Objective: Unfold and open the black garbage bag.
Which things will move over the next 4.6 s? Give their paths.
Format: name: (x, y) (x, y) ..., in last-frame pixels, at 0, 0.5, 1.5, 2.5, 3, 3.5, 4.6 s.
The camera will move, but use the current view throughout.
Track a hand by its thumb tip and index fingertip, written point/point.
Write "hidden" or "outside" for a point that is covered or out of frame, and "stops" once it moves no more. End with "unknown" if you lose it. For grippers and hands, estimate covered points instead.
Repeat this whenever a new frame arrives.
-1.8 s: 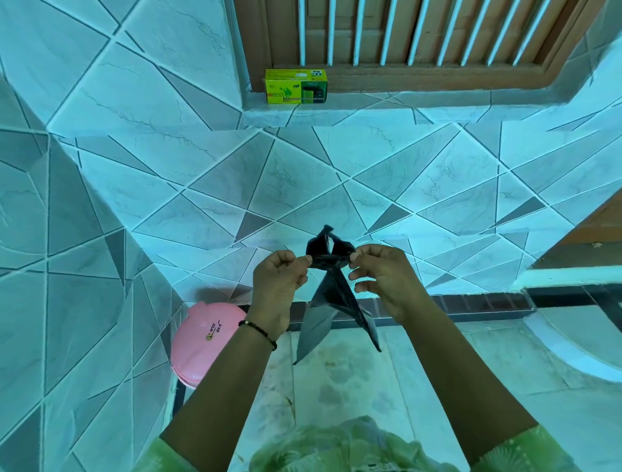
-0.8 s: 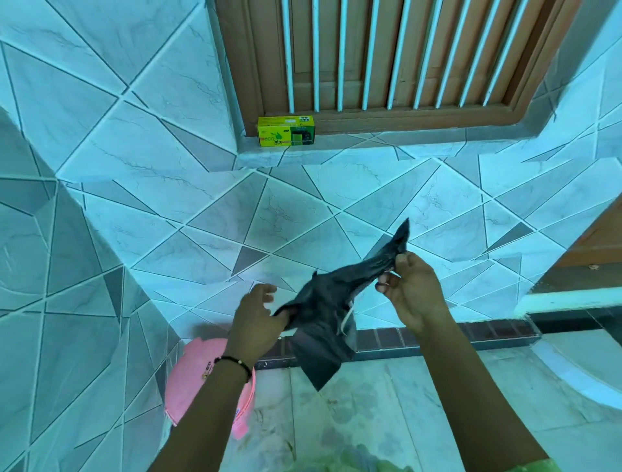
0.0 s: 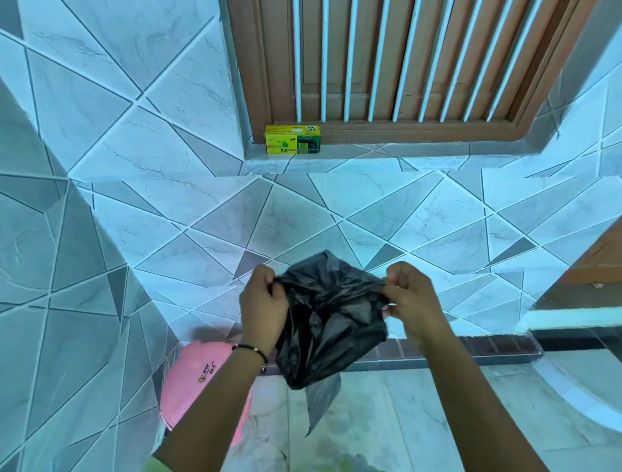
black garbage bag: (327, 319) (312, 283) (295, 279) (303, 269) (300, 243) (312, 305) (323, 285)
left hand: (271, 286)/(275, 286) (274, 271)/(252, 270) (215, 280)/(220, 276) (189, 279)/(193, 269) (215, 210)/(207, 194) (227, 269)/(219, 269) (214, 290)/(202, 264)
right hand: (384, 294)/(390, 285) (404, 298)/(394, 299) (369, 270)/(344, 240) (418, 268)/(414, 261) (388, 197)/(396, 200) (403, 267)/(402, 263) (422, 247)/(428, 237)

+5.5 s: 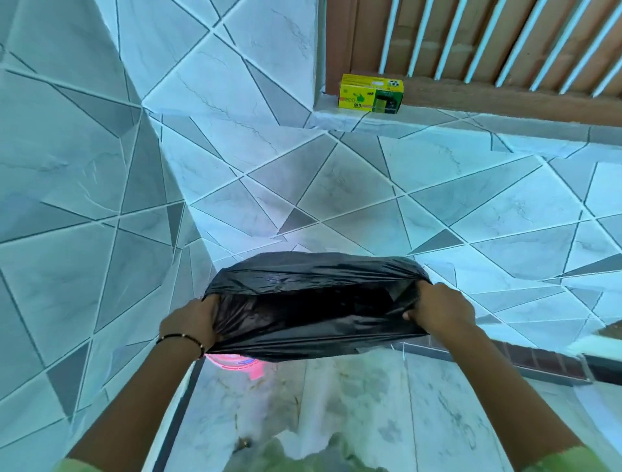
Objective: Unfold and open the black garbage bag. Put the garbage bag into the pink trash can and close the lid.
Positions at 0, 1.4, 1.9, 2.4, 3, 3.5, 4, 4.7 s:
black garbage bag: (316, 305) (231, 278) (247, 291) (234, 331) (231, 323) (212, 343) (235, 313) (233, 322)
left hand: (221, 325)/(215, 301) (138, 327)/(138, 292) (170, 338)/(175, 316) (171, 385)/(167, 374) (179, 365)/(173, 361) (186, 375)/(173, 362) (215, 331)/(220, 309) (198, 350)/(207, 325)
right hand: (404, 311)/(416, 293) (318, 275)/(325, 259) (326, 284)/(328, 281) (291, 324)/(292, 326) (277, 309)/(275, 305) (249, 333)/(249, 338) (261, 300)/(254, 288) (269, 305)/(241, 300)

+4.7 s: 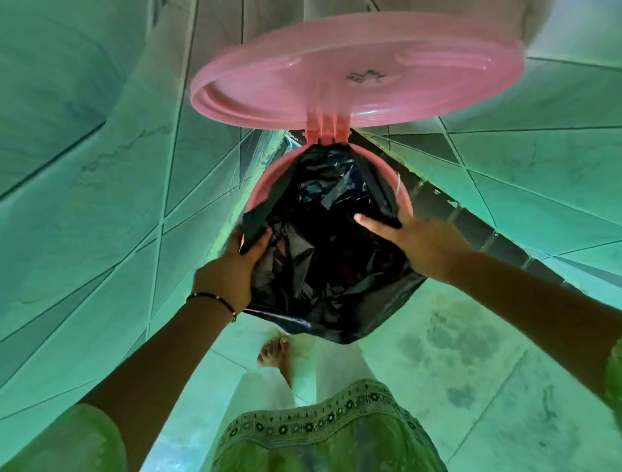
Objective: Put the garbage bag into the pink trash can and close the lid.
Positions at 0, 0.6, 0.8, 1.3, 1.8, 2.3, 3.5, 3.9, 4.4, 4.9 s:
black garbage bag: (328, 245) (323, 248) (328, 245) (321, 243) (321, 242) (330, 230) (327, 222) stops
left hand: (244, 273)/(268, 223) (260, 295)/(252, 271) (277, 300)/(260, 274) (272, 305)/(263, 293) (241, 243)/(233, 241) (271, 197)/(235, 159) (279, 152)/(267, 130) (246, 179)/(243, 174) (231, 233)/(246, 232) (247, 268)/(256, 270)
right hand: (419, 237)/(362, 201) (407, 285)/(424, 238) (369, 295)/(386, 254) (391, 294)/(382, 291) (406, 270)/(395, 259) (406, 236)/(410, 224) (390, 151)/(396, 139) (415, 216)/(418, 197) (433, 242)/(409, 220) (379, 290)/(374, 283)

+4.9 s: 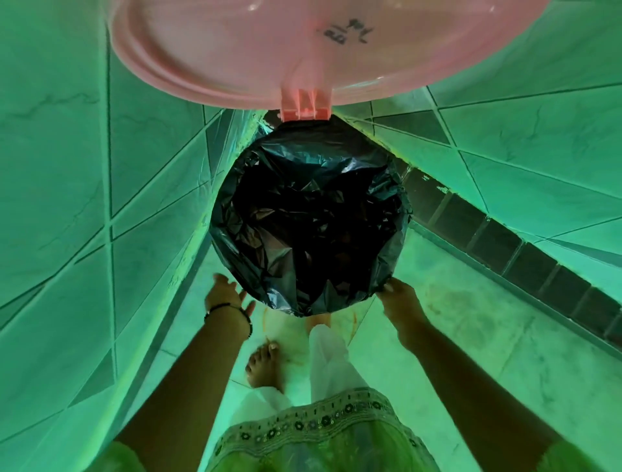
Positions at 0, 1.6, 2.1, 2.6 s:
black garbage bag: (311, 217) (307, 323) hidden hidden
pink trash can lid: (323, 39) (322, 188) (315, 214) (312, 229)
left hand: (224, 273)/(235, 274) (199, 200)/(211, 138) unknown

